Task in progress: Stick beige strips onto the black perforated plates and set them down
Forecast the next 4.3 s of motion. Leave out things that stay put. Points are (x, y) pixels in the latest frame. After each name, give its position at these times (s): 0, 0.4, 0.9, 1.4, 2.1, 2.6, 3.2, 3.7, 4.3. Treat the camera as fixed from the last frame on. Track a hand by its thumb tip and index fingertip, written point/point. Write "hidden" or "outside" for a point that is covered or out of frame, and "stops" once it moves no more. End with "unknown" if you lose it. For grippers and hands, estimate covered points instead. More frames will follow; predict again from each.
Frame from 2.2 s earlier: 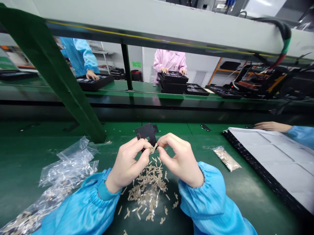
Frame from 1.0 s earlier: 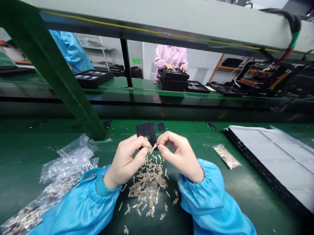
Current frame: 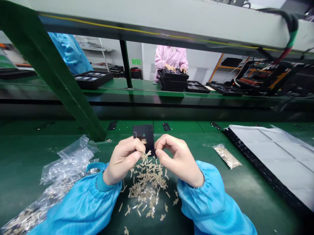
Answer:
black perforated plate: (144, 138) (148, 142) hidden hidden hidden (141, 137) (165, 129) stops
small bunch of beige strips: (146, 155) (140, 161) (141, 158) (143, 152) (145, 150) (149, 153) (144, 128) (150, 133) (152, 136)
left hand: (142, 151)/(140, 161) (137, 157)/(134, 165) (140, 154)/(136, 164) (142, 149)/(139, 160) (143, 148)/(141, 159) (144, 149)/(146, 157) (144, 129)/(144, 133) (151, 134)/(152, 138) (149, 139)/(151, 143)
right hand: (159, 152)/(161, 155) (156, 158)/(160, 161) (152, 154)/(157, 159) (157, 152)/(158, 158) (144, 161)/(154, 152) (156, 145)/(159, 155) (169, 134)/(168, 133) (153, 136)/(151, 138) (157, 137)/(154, 141)

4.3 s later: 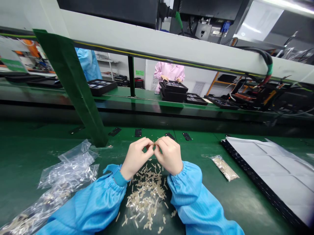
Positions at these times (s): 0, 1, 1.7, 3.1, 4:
black perforated plate: (138, 133) (138, 133) (138, 133) (157, 146) (157, 136)
small bunch of beige strips: (154, 144) (151, 142) (152, 143) (153, 153) (155, 152)
right hand: (158, 145)/(155, 148) (158, 143)/(157, 148) (160, 144)/(157, 147) (164, 138)/(164, 130) (164, 146)/(165, 149)

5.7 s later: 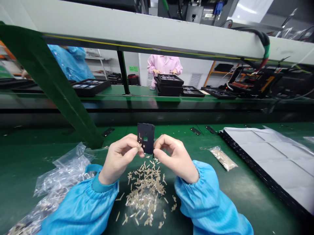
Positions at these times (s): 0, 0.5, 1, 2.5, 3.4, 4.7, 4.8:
black perforated plate: (146, 138) (146, 141) (146, 143) (140, 140) (177, 132) (180, 134) (180, 134)
small bunch of beige strips: (140, 147) (140, 148) (139, 151) (140, 152) (146, 137) (148, 143) (148, 143)
left hand: (139, 148)/(140, 154) (140, 149)/(140, 156) (139, 149)/(139, 156) (140, 149)/(140, 156) (146, 139)/(148, 142) (147, 145)/(149, 150) (147, 145)/(148, 151)
right hand: (155, 150)/(158, 154) (155, 155)/(158, 159) (152, 151)/(156, 155) (144, 164)/(154, 159) (179, 135)/(179, 135) (150, 144)/(150, 148) (150, 144)/(150, 148)

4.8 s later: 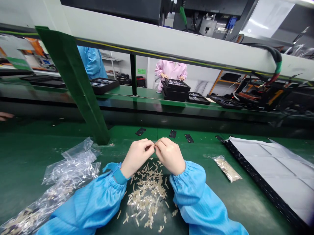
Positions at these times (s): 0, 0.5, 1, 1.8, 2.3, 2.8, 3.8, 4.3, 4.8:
black perforated plate: (141, 131) (141, 131) (141, 131) (141, 131) (141, 131) (141, 131) (141, 131) (141, 131) (148, 138)
left hand: (153, 146)/(154, 152) (153, 146)/(155, 153) (153, 147)/(154, 153) (152, 146)/(153, 153) (151, 146)/(152, 153) (151, 147)/(151, 154) (150, 146)/(147, 151) (147, 141)/(147, 148) (143, 136)/(143, 141)
right hand: (157, 145)/(156, 150) (157, 145)/(155, 148) (157, 146)/(155, 149) (161, 144)/(160, 150) (159, 147)/(157, 151) (157, 147)/(156, 152) (160, 151)/(154, 152) (165, 136)/(164, 134) (163, 130)/(165, 127)

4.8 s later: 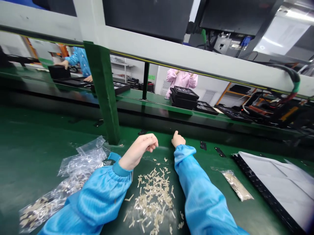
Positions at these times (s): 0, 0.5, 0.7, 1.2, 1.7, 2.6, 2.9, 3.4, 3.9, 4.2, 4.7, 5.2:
black perforated plate: (169, 145) (171, 152) (172, 153) (169, 140) (172, 146) (175, 146) (175, 145) (176, 146) (180, 147) (182, 149) (185, 151) (189, 152)
left hand: (157, 141)/(156, 146) (164, 149)/(164, 153) (166, 154)/(166, 155) (166, 147)/(162, 150) (166, 156)/(163, 159) (166, 156)/(164, 160) (166, 154)/(163, 158) (166, 154)/(165, 158) (167, 155)/(166, 156) (168, 155)/(166, 154) (170, 155)/(167, 154) (173, 157)/(172, 160)
right hand: (171, 137)/(173, 133) (177, 148)/(181, 132) (178, 147)/(182, 134) (175, 150)/(175, 153) (176, 153)/(177, 158) (175, 153)/(177, 158) (176, 155)/(178, 158) (175, 156)/(178, 159) (178, 157)/(181, 161) (179, 161)/(183, 165) (178, 163)/(187, 168) (182, 163)/(183, 171)

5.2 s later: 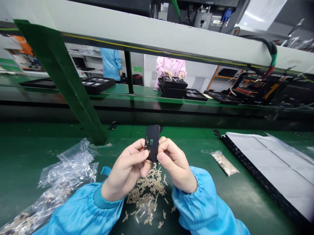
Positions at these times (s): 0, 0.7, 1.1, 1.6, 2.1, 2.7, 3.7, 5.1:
black perforated plate: (152, 142) (149, 141) (148, 140) (147, 136) (154, 132) (156, 134) stops
pile of beige strips: (147, 191) (147, 191) (147, 191) (147, 191) (147, 191) (146, 190) (147, 189) (147, 200)
left hand: (152, 149)/(152, 152) (153, 148)/(154, 148) (150, 148)/(150, 149) (144, 145)/(143, 139) (125, 168)/(126, 167) (138, 192)/(143, 191) (147, 185)/(148, 177) (119, 170)/(126, 159)
right hand: (159, 154)/(161, 161) (158, 155)/(155, 152) (149, 164)/(154, 153) (157, 141)/(160, 151) (154, 131)/(157, 132) (153, 192)/(148, 181) (146, 178)/(144, 180) (152, 149)/(146, 153)

